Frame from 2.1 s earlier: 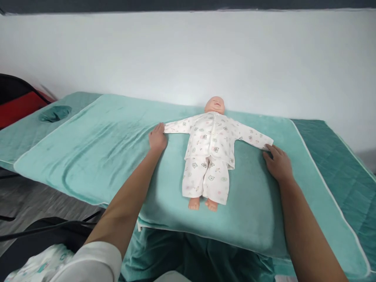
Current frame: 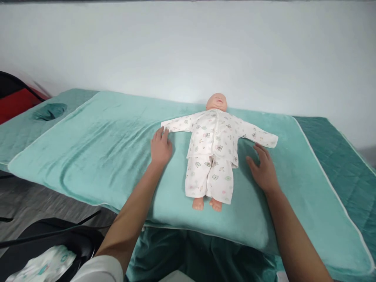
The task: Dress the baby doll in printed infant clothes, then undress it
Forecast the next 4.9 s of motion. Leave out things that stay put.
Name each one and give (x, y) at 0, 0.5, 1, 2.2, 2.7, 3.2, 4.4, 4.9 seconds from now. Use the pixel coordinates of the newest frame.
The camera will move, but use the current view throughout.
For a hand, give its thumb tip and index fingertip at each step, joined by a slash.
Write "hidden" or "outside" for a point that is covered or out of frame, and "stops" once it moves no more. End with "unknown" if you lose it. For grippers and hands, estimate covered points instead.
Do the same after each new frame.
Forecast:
crumpled white garment with teal print: (42, 265) (42, 265) (42, 265) (42, 265) (42, 265) (42, 265) outside outside
left hand: (167, 141)/(169, 130) (188, 158)/(188, 158) (188, 175)/(189, 172) (184, 201)/(188, 195) (208, 201)/(215, 194) (207, 201)/(212, 199) (67, 252)/(46, 260) (24, 271)/outside
right hand: (248, 158)/(251, 146) (236, 167)/(235, 165) (237, 186)/(238, 179) (211, 206)/(207, 203) (228, 201)/(227, 193) (231, 208)/(228, 206) (247, 207)/(243, 204) (245, 211)/(242, 207)

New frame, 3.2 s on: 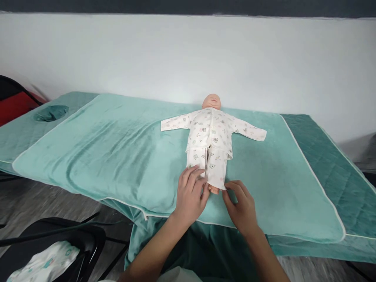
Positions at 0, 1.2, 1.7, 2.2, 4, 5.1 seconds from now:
crumpled white garment with teal print: (45, 262) outside outside (147, 176) (278, 175) (278, 175)
left hand: (205, 185)/(209, 182) (73, 244)/(53, 252) (34, 260)/(8, 273) (137, 194)/(116, 173) outside (208, 109)/(212, 108)
right hand: (226, 189)/(223, 188) (239, 190)/(237, 188) (238, 193)/(236, 191) (180, 205)/(189, 164) (236, 190)/(238, 178) (215, 111)/(214, 109)

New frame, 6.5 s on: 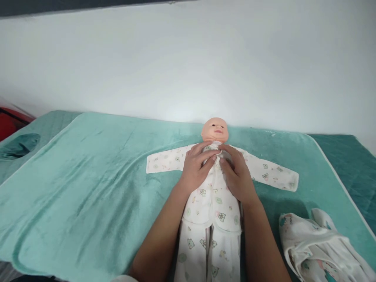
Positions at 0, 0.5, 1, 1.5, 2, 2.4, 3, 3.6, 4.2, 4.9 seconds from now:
printed white baby shirt: (214, 183) (214, 186) (214, 192) (215, 194) (215, 193) (214, 195) (212, 191) (212, 191) (212, 185) (214, 178)
left hand: (214, 156)/(221, 152) (216, 164)/(222, 163) (215, 170)/(219, 165) (216, 170)/(218, 166) (219, 172)/(225, 168) (216, 181)/(219, 184) (217, 195)/(214, 197) (216, 194)/(220, 193) (162, 157)/(160, 159) (191, 153)/(191, 148)
right hand: (223, 160)/(220, 147) (228, 162)/(223, 156) (230, 176)/(221, 172) (225, 177)/(215, 172) (229, 173)/(224, 174) (229, 176)/(225, 183) (218, 193)/(218, 192) (218, 193)/(221, 194) (265, 171)/(267, 172) (240, 152)/(236, 146)

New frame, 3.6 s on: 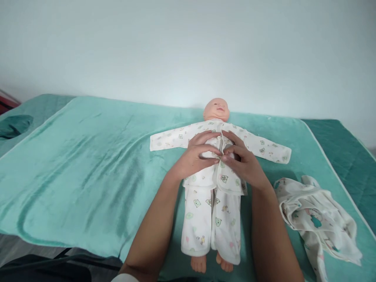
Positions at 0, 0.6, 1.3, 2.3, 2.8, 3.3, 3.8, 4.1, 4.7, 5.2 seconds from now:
baby doll: (214, 168) (214, 168) (215, 168) (213, 168) (213, 167) (213, 167) (215, 167) (218, 168) (226, 169) (227, 170)
printed white baby shirt: (216, 154) (216, 152) (216, 152) (214, 151) (213, 150) (214, 152) (210, 149) (211, 149) (186, 155) (186, 157)
left hand: (219, 159)/(222, 158) (167, 128)/(165, 131) (194, 130)/(193, 126) (175, 129)/(182, 126) (188, 135)/(199, 123) (182, 137)/(188, 127) (179, 135)/(183, 125) (177, 133)/(179, 128) (168, 134)/(172, 128) (166, 136)/(167, 124)
right hand: (221, 157)/(224, 159) (262, 141)/(263, 143) (239, 129)/(235, 126) (241, 144)/(239, 134) (235, 138)/(228, 126) (239, 142)/(238, 133) (200, 131)/(192, 133) (183, 135)/(183, 133) (193, 131)/(197, 128) (192, 131)/(198, 128)

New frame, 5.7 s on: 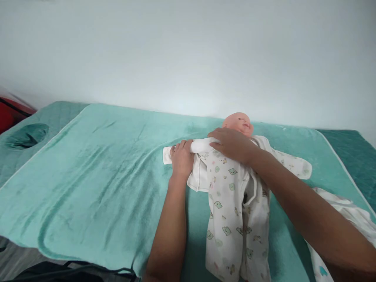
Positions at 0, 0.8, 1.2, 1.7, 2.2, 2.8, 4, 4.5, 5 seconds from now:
baby doll: (238, 184) (234, 182) (230, 183) (222, 179) (222, 181) (221, 182) (229, 186) stops
printed white baby shirt: (200, 172) (270, 177) (276, 182) (274, 175) (273, 174) (278, 176) (286, 210) stops
printed white baby pants: (239, 213) (239, 213) (239, 213) (239, 213) (239, 213) (239, 213) (233, 208) (235, 219) (232, 215)
left hand: (190, 151)/(194, 141) (209, 151)/(215, 140) (262, 153)/(263, 153) (251, 150)/(254, 146) (256, 154)/(258, 152) (256, 143)/(261, 140) (221, 150)/(215, 144) (228, 158)/(222, 159) (215, 157)/(214, 158)
right hand: (214, 143)/(210, 143) (271, 151)/(263, 144) (270, 151)/(266, 147) (274, 151)/(269, 150) (273, 150)/(267, 150) (288, 155)/(284, 146) (236, 147)/(238, 140) (231, 158)/(235, 157) (256, 183)/(262, 189)

